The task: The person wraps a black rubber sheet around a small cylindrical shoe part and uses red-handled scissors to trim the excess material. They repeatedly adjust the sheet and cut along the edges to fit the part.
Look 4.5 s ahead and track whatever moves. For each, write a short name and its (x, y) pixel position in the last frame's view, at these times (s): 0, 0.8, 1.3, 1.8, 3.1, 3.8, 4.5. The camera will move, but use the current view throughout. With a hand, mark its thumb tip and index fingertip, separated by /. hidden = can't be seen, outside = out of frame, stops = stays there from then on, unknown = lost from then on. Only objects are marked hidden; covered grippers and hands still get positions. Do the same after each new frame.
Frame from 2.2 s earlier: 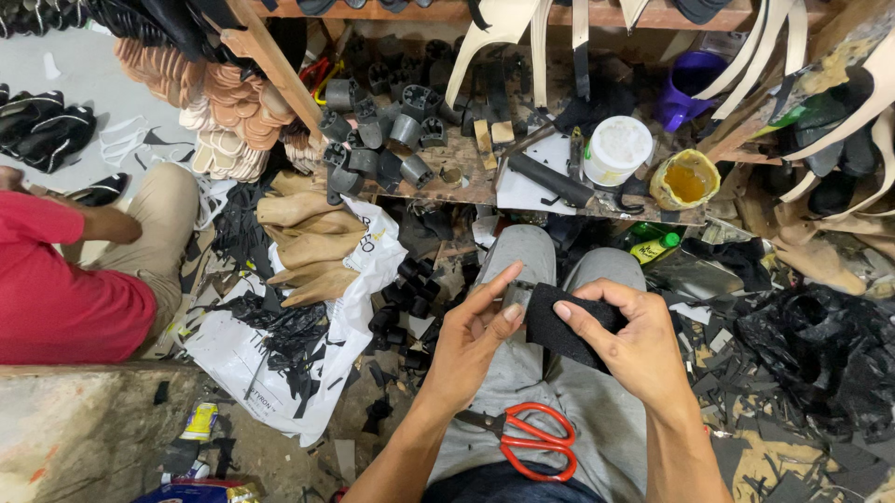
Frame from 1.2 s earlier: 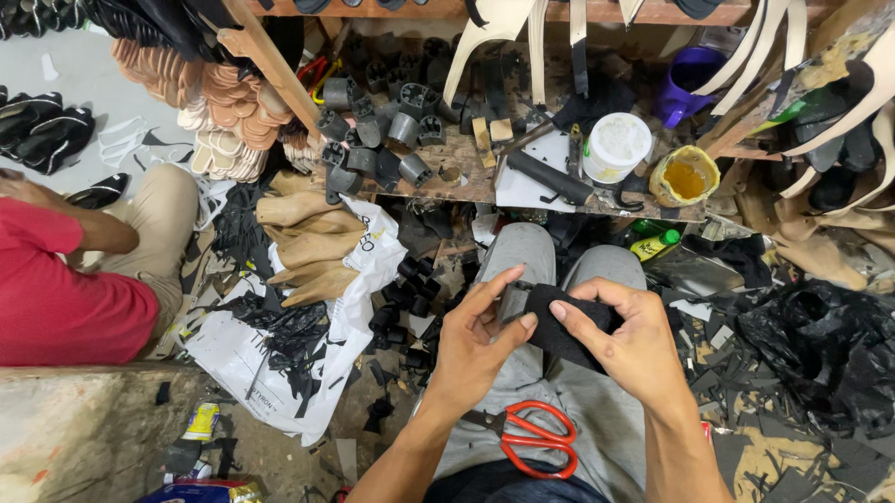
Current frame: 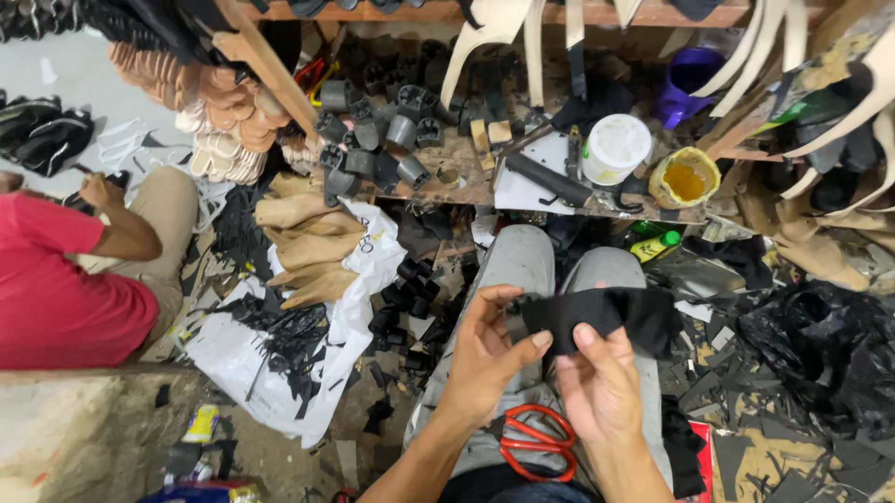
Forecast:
black rubber sheet strip: (598, 316) (616, 346) (614, 336) (638, 381) (585, 314) (586, 313) (592, 317)
small dark cylindrical shoe heel: (526, 320) (533, 328) (540, 336) (544, 329) (525, 331) (522, 324) (531, 326)
left hand: (544, 342)/(522, 291) (541, 345)/(533, 301) (538, 349)/(546, 302) (552, 360)/(536, 295) (538, 348)/(534, 300) (542, 336)/(530, 288) (545, 349)/(519, 282)
right hand: (584, 334)/(589, 297) (589, 341)/(612, 327) (571, 329)/(580, 317) (574, 355)/(602, 353) (575, 329)/(569, 314) stops

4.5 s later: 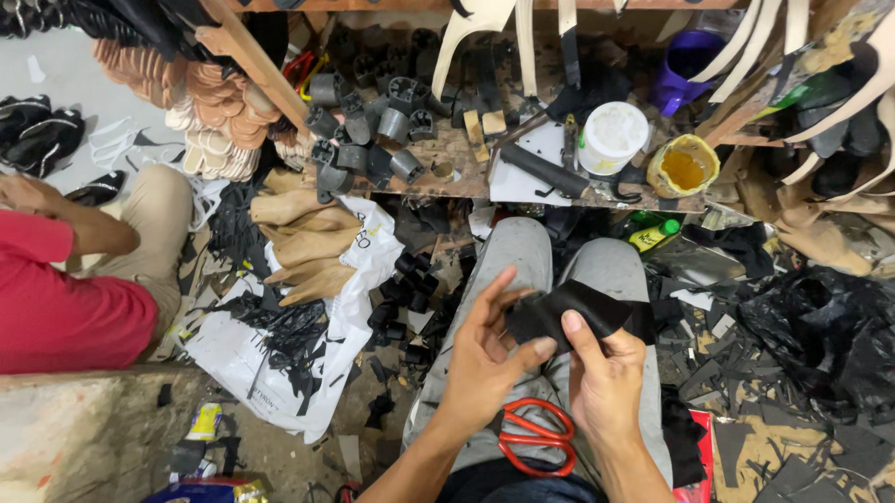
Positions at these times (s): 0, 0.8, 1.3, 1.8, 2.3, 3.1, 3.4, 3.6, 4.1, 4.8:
black rubber sheet strip: (590, 310) (625, 344) (609, 330) (606, 324) (611, 324) (617, 338) (620, 356) (615, 343) (616, 328) (630, 354)
small dark cylindrical shoe heel: (529, 320) (532, 340) (534, 339) (529, 324) (535, 321) (540, 346) (532, 335) (532, 329) (544, 330) (534, 338)
left hand: (543, 343)/(515, 276) (546, 378)/(524, 294) (531, 369)/(510, 286) (558, 346)/(514, 269) (544, 333)/(537, 288) (546, 377)/(531, 286) (563, 365)/(537, 296) (554, 358)/(527, 291) (551, 365)/(516, 280) (556, 376)/(536, 299)
right hand: (570, 322)/(568, 303) (588, 342)/(616, 327) (559, 323)/(568, 315) (555, 312)/(562, 301) (565, 308)/(569, 303) (569, 337)/(580, 323) (569, 339)/(571, 333) (567, 330)/(574, 321) (578, 317)/(592, 301) (588, 348)/(610, 334)

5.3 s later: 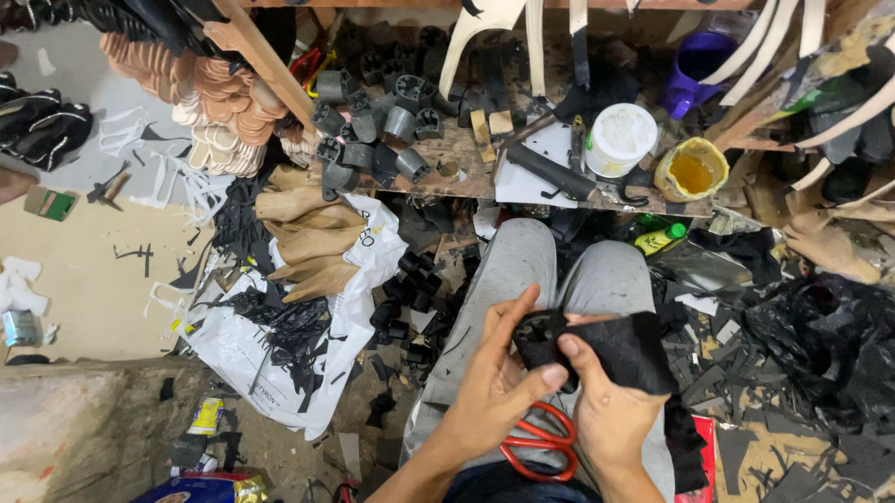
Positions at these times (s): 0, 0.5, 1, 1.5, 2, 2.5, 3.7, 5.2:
black rubber sheet strip: (621, 351) (615, 355) (611, 358) (606, 340) (605, 345) (600, 319) (573, 311) (580, 332)
small dark cylindrical shoe heel: (541, 342) (538, 332) (529, 331) (539, 328) (529, 329) (537, 322) (501, 313) (505, 351)
red-handled scissors: (522, 437) (522, 437) (522, 437) (522, 437) (522, 437) (522, 437) (622, 422) (577, 422)
left hand: (556, 369)/(536, 287) (536, 344)/(518, 284) (536, 329)/(532, 295) (546, 333)/(525, 272) (531, 316)/(539, 297) (518, 328)/(526, 283) (486, 332)/(497, 290) (494, 385)/(516, 320)
right hand: (565, 336)/(575, 329) (564, 335)/(576, 326) (557, 332)/(566, 328) (570, 321)/(580, 323) (558, 322)/(563, 319) (568, 304)/(569, 303) (612, 465)/(621, 454) (569, 473)/(592, 427)

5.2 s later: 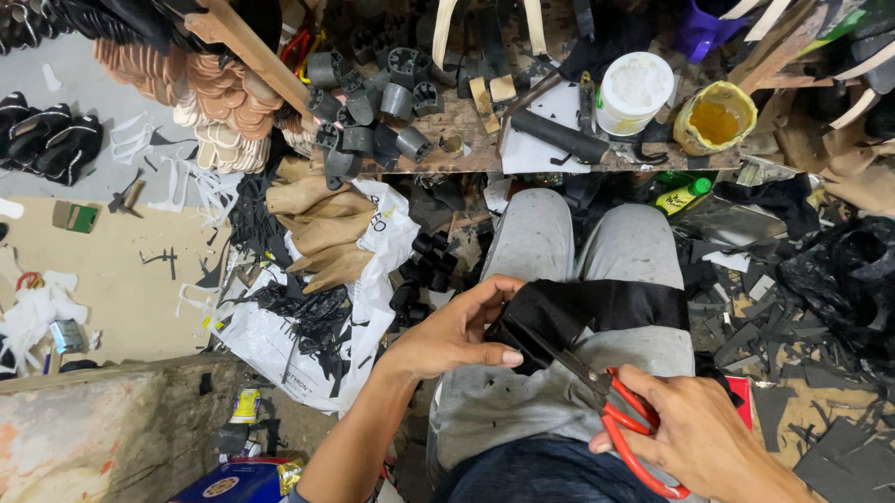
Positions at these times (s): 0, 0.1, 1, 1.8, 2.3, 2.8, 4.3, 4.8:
black rubber sheet strip: (601, 305) (601, 304) (584, 297) (565, 329) stops
small dark cylindrical shoe heel: (524, 328) (523, 328) (494, 300) (542, 307) (551, 308) (548, 292) (503, 251) (452, 233)
red-handled scissors: (604, 394) (603, 396) (605, 387) (572, 413) (572, 413) (572, 413) (572, 413) (575, 403)
left hand: (516, 364)/(534, 296) (511, 362)/(530, 296) (488, 337)/(486, 284) (538, 345)/(535, 290) (537, 309)/(554, 285) (526, 327)/(535, 266) (469, 258)/(477, 231) (420, 243)/(450, 216)
right hand: (599, 445)/(620, 398) (600, 446)/(628, 415) (594, 417)/(612, 399) (566, 349)/(583, 253) (570, 301)/(553, 270) (593, 307)/(584, 286) (581, 293)/(564, 284) (586, 426)/(581, 389)

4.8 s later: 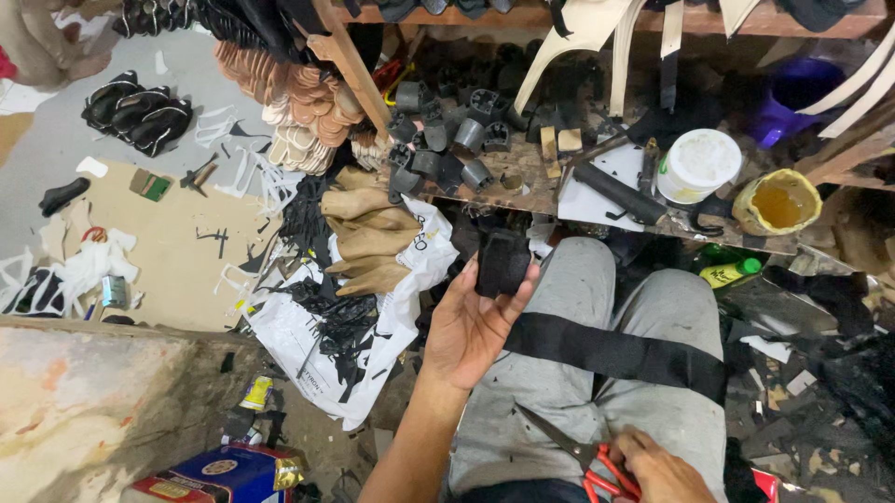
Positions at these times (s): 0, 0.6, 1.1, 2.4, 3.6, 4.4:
small dark cylindrical shoe heel: (502, 263) (528, 289) (557, 315) (522, 276) (509, 297) (507, 297)
red-handled scissors: (589, 457) (720, 388) (714, 385) (602, 421) (596, 376) (592, 372)
left hand: (471, 266)/(502, 247) (493, 297)/(518, 262) (538, 329)/(541, 275) (491, 291)/(530, 255) (503, 329)/(492, 271) (500, 325)/(490, 276)
right hand: (595, 486)/(596, 445) (658, 404)/(670, 397) (599, 378)/(647, 368) (597, 443)/(584, 407) (558, 423)/(613, 369) (563, 426)/(612, 365)

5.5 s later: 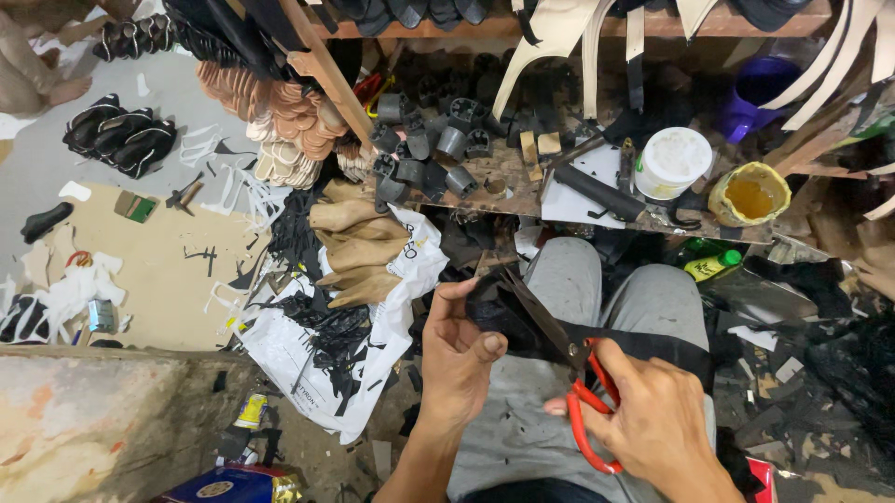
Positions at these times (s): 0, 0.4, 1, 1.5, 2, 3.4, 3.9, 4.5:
small dark cylindrical shoe heel: (499, 305) (500, 302) (483, 287) (587, 331) (594, 327) stops
red-handled scissors: (575, 359) (584, 362) (547, 451) (556, 457) stops
left hand: (502, 336)/(476, 289) (484, 317)/(478, 272) (441, 292)/(467, 243) (564, 321)/(589, 289) (607, 360)/(604, 291) (525, 303)/(585, 292) (592, 349)/(599, 298) (573, 341)/(579, 288)
right hand: (542, 407)/(598, 353) (566, 400)/(594, 372) (567, 483)/(563, 443) (621, 348)/(623, 310) (626, 358)/(639, 350) (686, 323)/(640, 301) (611, 353)/(608, 293) (627, 343)/(630, 316)

